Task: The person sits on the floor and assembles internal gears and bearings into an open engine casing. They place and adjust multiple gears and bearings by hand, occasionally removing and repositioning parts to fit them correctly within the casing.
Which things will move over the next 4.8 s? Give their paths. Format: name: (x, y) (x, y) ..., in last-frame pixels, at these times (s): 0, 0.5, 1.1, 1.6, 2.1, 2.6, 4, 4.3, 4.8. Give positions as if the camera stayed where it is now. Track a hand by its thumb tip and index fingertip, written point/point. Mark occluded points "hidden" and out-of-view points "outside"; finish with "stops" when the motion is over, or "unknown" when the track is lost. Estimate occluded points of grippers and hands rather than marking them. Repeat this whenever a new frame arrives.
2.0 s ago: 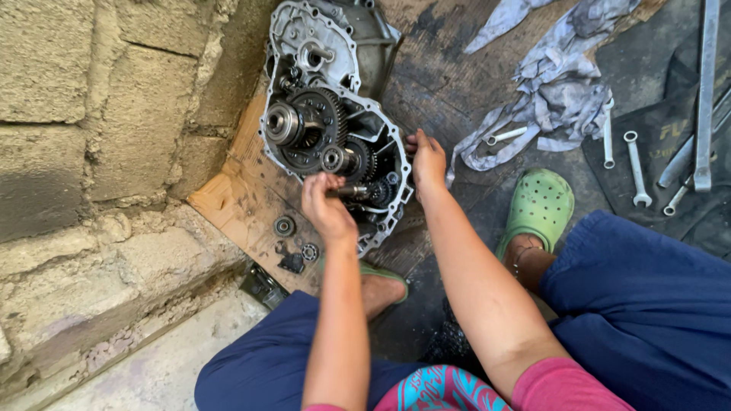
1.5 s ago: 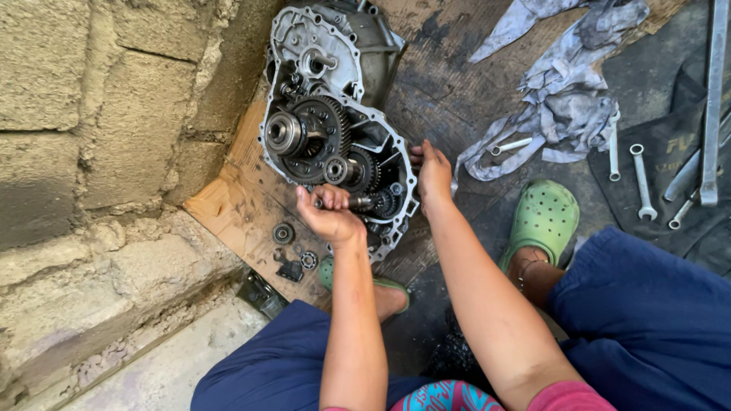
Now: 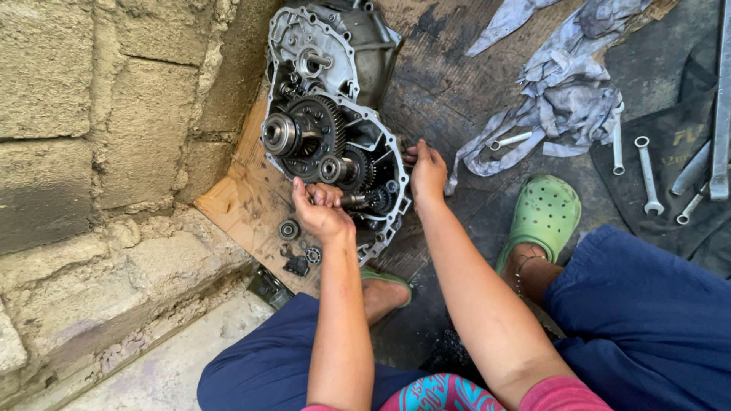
left hand: (291, 181)/(310, 198) (303, 173)/(315, 203) (292, 204)/(296, 190) (274, 186)/(292, 175) (191, 245)/(194, 238) (200, 255)/(195, 251) (230, 258)/(230, 254) (299, 258)/(293, 239) (316, 249)/(316, 242)
right hand: (422, 125)/(406, 139) (421, 124)/(405, 139) (426, 123)/(407, 138) (428, 119)/(409, 132) (410, 119)/(395, 134) (393, 138)/(404, 135) (389, 136)/(409, 139) (393, 138)/(412, 139) (404, 137)/(423, 136)

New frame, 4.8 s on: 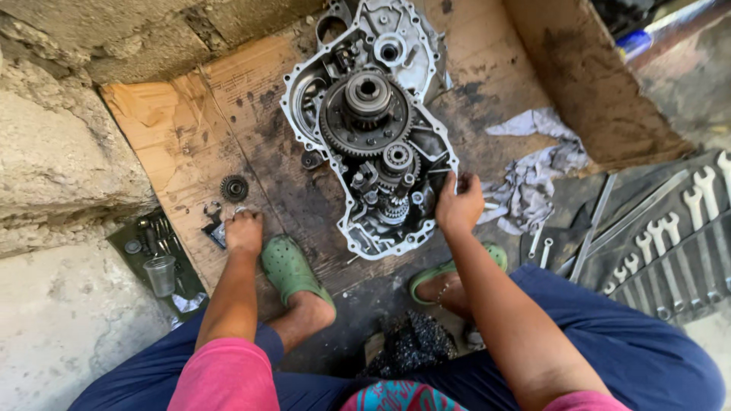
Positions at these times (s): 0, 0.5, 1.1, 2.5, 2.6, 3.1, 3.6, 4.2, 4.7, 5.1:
steel ball bearing: (243, 213) (274, 193) (402, 178) (397, 190) (398, 190) (396, 188) (390, 186) (382, 178) (391, 184) (379, 171)
left hand: (258, 218)/(258, 211) (287, 208)/(272, 171) (408, 196)/(397, 157) (396, 210)/(380, 187) (397, 209)/(381, 188) (381, 204)/(388, 172) (379, 206)/(381, 166) (375, 192)/(370, 157) (382, 200)/(379, 169) (371, 189)/(366, 155)
right hand: (451, 166)/(459, 174) (449, 168)/(455, 176) (447, 168)/(453, 176) (449, 169)/(455, 177) (450, 168)/(455, 176) (442, 169)/(447, 177) (432, 168)/(437, 175) stops

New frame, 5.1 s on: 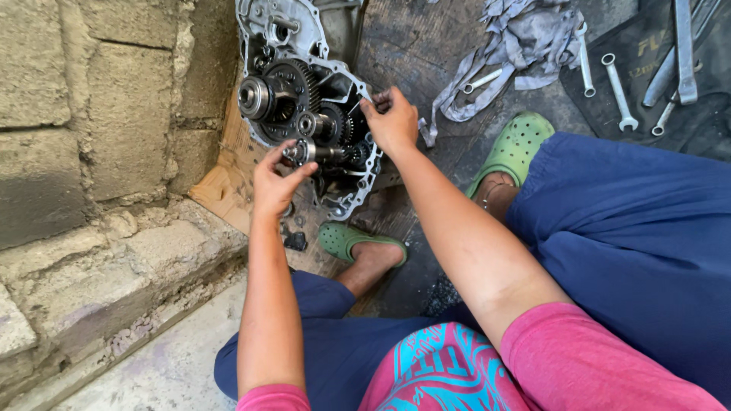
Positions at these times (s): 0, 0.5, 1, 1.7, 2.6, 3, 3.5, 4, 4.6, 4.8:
open engine casing with gears: (310, 103) (310, 103) (310, 103) (310, 103) (304, 108) (323, 110) (324, 113) (328, 120) stops
steel ball bearing: (302, 152) (263, 163) (280, 158) (321, 159) stops
left hand: (314, 167)/(297, 142) (250, 173)/(267, 160) (265, 157)/(289, 162) (319, 165)/(300, 158) (297, 173)/(301, 177) (322, 175)/(342, 181) (327, 178)/(346, 184) (326, 182)/(344, 185) stops
right hand: (362, 100)/(378, 102) (362, 101)/(377, 96) (290, 125)/(291, 123) (331, 106)/(333, 103) (349, 133)/(344, 121) (378, 88)/(381, 71) (355, 153)/(338, 136) (368, 141)/(347, 122) (369, 147)/(358, 136) (365, 155)/(366, 142)

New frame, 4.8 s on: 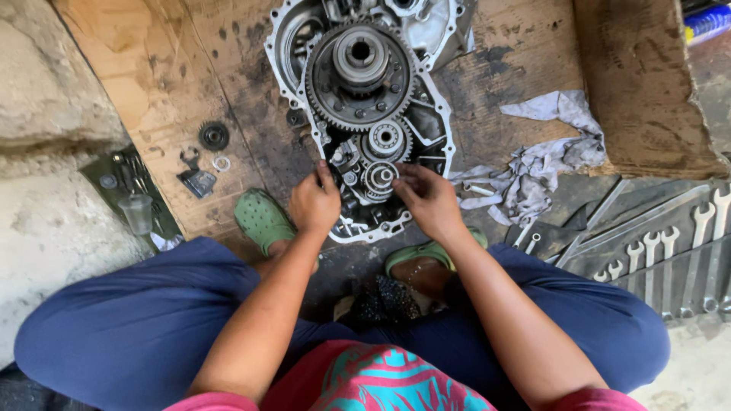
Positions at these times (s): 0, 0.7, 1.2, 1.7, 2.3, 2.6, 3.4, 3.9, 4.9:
steel ball bearing: (380, 177) (381, 176) (382, 175) (383, 175) (385, 175) (385, 177) (382, 179) (378, 172) (352, 151)
left hand: (325, 163)/(327, 179) (325, 161)/(327, 176) (326, 159)/(325, 177) (371, 182)/(319, 159) (372, 179)/(327, 162) (371, 179)/(327, 160) (366, 179)/(325, 164) (381, 201)/(359, 177) (356, 173)/(341, 147)
right hand: (395, 184)/(398, 169) (397, 181)/(394, 167) (398, 179)/(397, 165) (399, 178)/(399, 165) (397, 180)/(396, 170) (396, 180)/(398, 160) (396, 200)/(396, 174) (438, 168)/(438, 163) (508, 187)/(506, 175)

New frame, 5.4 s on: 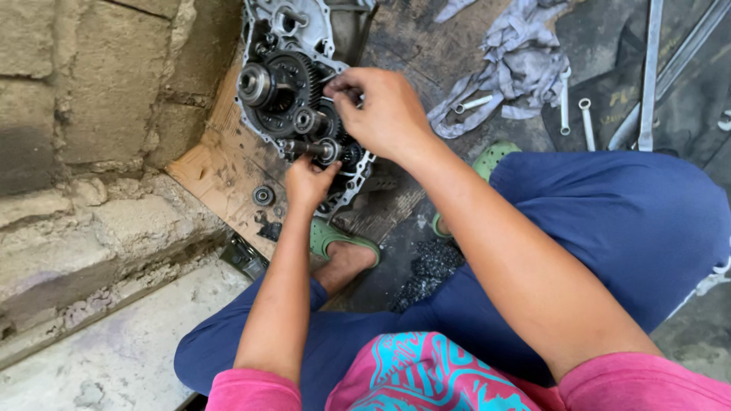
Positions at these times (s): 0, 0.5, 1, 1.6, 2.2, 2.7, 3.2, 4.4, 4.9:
steel ball bearing: (327, 151) (329, 151) (333, 148) (328, 146) (285, 114) (356, 114) (369, 111) (361, 126) (363, 128)
left hand: (340, 163)/(321, 151) (343, 151)/(323, 153) (293, 140)/(336, 142) (303, 139)/(324, 136) (233, 137)/(249, 122) (275, 231)/(269, 229) (296, 222)/(284, 220) (286, 211)/(280, 215) (288, 207)/(285, 208)
right hand: (335, 94)/(329, 85) (330, 141)/(329, 135) (302, 128)/(335, 135) (303, 135)/(324, 122) (281, 111)/(277, 104) (353, 107)/(350, 103) (364, 104)/(358, 99) (357, 118)/(352, 111) (359, 120)/(354, 114)

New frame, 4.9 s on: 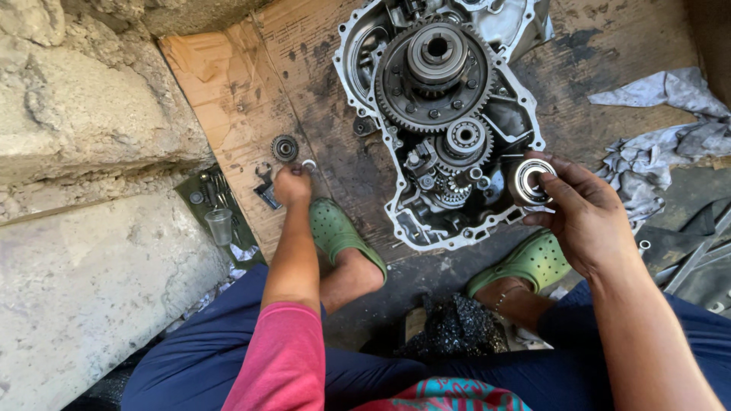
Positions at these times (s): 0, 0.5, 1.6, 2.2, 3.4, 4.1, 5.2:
steel ball bearing: (533, 182) (532, 184) (488, 225) (523, 268) (542, 256) (525, 228) (716, 222)
thin metal washer: (308, 166) (312, 167) (447, 255) (499, 372) (533, 348) (502, 289) (481, 163)
left hand: (304, 163)/(298, 162) (319, 171)/(312, 165) (394, 226)/(394, 217) (420, 268)/(420, 255) (481, 298)/(476, 251) (469, 263)/(480, 220) (445, 156)/(447, 134)
right hand: (546, 176)/(530, 160) (546, 179)/(531, 161) (457, 231)/(455, 224) (480, 264)/(482, 259) (495, 245)/(499, 246) (481, 221)/(485, 220) (690, 205)/(657, 184)

